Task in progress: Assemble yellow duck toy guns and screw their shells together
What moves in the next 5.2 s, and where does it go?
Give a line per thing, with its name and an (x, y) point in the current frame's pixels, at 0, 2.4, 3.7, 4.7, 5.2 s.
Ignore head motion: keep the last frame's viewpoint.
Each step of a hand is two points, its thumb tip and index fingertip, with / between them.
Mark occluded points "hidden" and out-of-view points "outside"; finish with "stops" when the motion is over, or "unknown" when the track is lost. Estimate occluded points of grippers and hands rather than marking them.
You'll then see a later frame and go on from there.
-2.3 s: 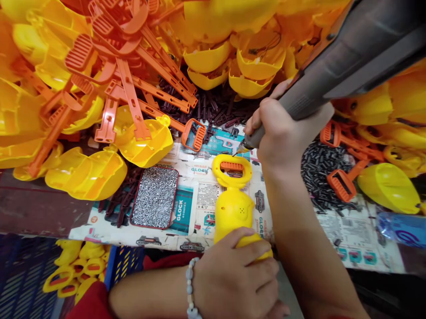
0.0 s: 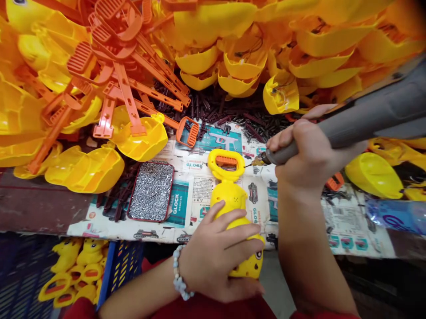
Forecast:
gray electric screwdriver: (359, 120) (293, 96) hidden hidden hidden
assembled yellow duck toy gun: (232, 213) (225, 213) (204, 226) hidden hidden
left hand: (272, 295)/(264, 247) outside/(261, 281) (206, 288)/(216, 292) outside outside
right hand: (304, 124)/(323, 112) (230, 102)/(244, 85) (282, 312)/(271, 283) unknown

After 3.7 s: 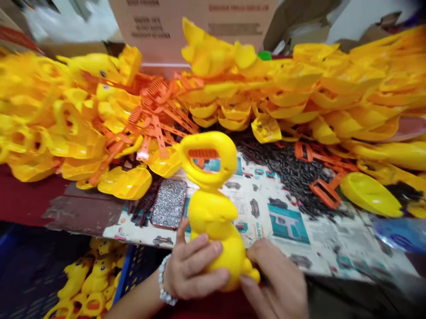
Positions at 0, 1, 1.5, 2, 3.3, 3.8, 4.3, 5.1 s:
yellow duck shell half with ribbed interior: hidden hidden hidden outside (225, 238) (230, 236) (211, 222) (208, 218)
small dark brown plastic piece: hidden hidden hidden hidden (227, 167) (221, 219) (214, 204) (207, 198)
left hand: (216, 269)/(224, 274) outside (18, 164)/(9, 158) outside (245, 273)/(247, 249) (244, 268)/(245, 277) (229, 247)/(229, 229) (228, 241)/(229, 219)

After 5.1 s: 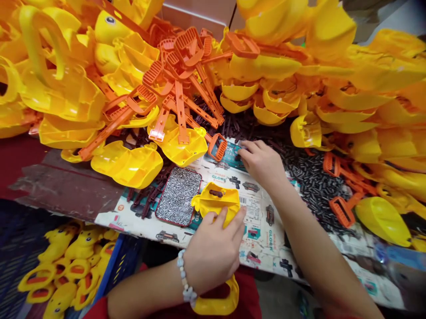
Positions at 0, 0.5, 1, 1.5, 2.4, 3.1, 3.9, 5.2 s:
yellow duck shell half with ribbed interior: (218, 217) (217, 217) (215, 212) (224, 245) (225, 231) (224, 242) (242, 242) (248, 255)
orange trigger lever: (109, 130) (109, 130) (109, 130) (132, 100) (250, 270) (237, 230) (236, 252) (250, 265)
small dark brown plastic piece: (240, 144) (231, 193) (230, 198) (237, 200) (237, 198) (237, 198) (234, 198) (240, 205)
left hand: (241, 249)/(245, 224) (242, 248)/(244, 223) (253, 269)/(247, 240) (131, 109)/(128, 94) (229, 275)/(223, 269) (214, 199)/(228, 184) (233, 206)/(227, 195) (236, 208)/(238, 201)
right hand: (242, 156)/(239, 158) (241, 197)/(236, 197) (239, 198)/(227, 201) (256, 206)/(242, 198) (262, 282)/(236, 270) (251, 261)/(241, 231) (251, 268)/(240, 243) (287, 167)/(290, 168)

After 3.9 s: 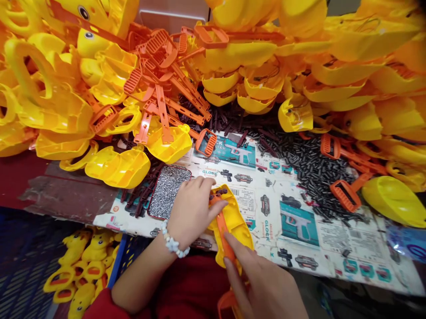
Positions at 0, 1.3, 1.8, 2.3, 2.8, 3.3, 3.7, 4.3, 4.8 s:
yellow duck shell half with ribbed interior: (233, 234) (240, 246) (241, 245) (240, 244) (240, 245) (239, 249) (239, 252) (225, 223) (239, 232)
orange trigger lever: (226, 244) (243, 256) (243, 256) (242, 256) (242, 258) (244, 260) (251, 264) (226, 207) (244, 230)
small dark brown plastic piece: (222, 191) (228, 197) (229, 197) (229, 197) (230, 197) (231, 197) (233, 199) (226, 197) (231, 199)
small black spring: hidden hidden (264, 155) (233, 161) (235, 163) (236, 225) hidden hidden hidden
left hand: (222, 199)/(216, 189) (225, 201)/(228, 194) (226, 201)/(228, 196) (227, 201)/(228, 197) (227, 202)/(228, 198) (228, 201)/(228, 197) (224, 202)/(226, 200) (215, 206)/(217, 193) (217, 211)/(224, 199)
right hand: (236, 257)/(228, 234) (280, 155)/(283, 155) (264, 156)/(264, 157) (236, 162)/(234, 160) (236, 166)/(235, 166) (243, 225)/(239, 234) (239, 222)/(229, 229) (237, 217)/(226, 215) (232, 210)/(227, 211)

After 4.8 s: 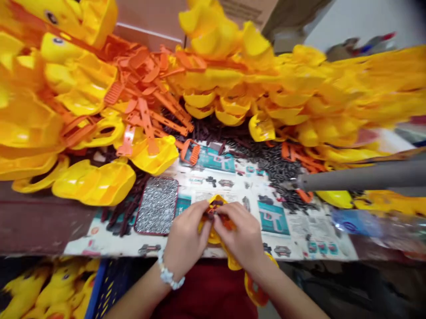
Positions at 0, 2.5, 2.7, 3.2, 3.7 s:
yellow duck shell half with ribbed interior: (225, 235) (187, 191) (195, 192) stops
orange trigger lever: (230, 232) (187, 207) (190, 221) (188, 241) (187, 234)
yellow duck shell half with screw holes: hidden (242, 203) (236, 206) (237, 209) (233, 209)
left hand: (204, 218)/(210, 206) (153, 256)/(165, 226) (166, 254)/(175, 227) (171, 251)/(184, 230) (168, 248)/(181, 229)
right hand: (217, 215)/(213, 217) (264, 178)/(256, 174) (241, 193)/(257, 176) (240, 197)/(258, 176) (234, 195)/(251, 176)

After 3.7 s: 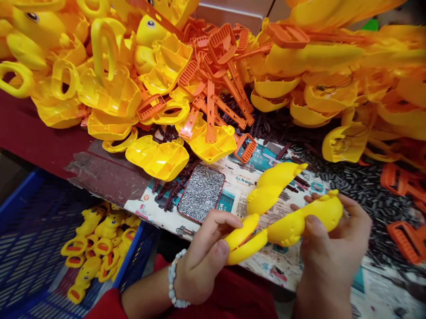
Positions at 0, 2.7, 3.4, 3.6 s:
yellow duck shell half with ribbed interior: (268, 191) (271, 227) (262, 209) (264, 207)
orange trigger lever: (249, 237) (345, 282) (356, 261) (357, 258)
yellow duck shell half with screw holes: (294, 226) (272, 271) (279, 242) (279, 241)
left hand: (225, 242)/(241, 229) (265, 270)/(249, 191) (247, 214)/(253, 194) (248, 214)/(255, 199)
right hand: (304, 212)/(337, 195) (341, 223)/(332, 246) (263, 256)/(270, 212) (266, 254)/(271, 213)

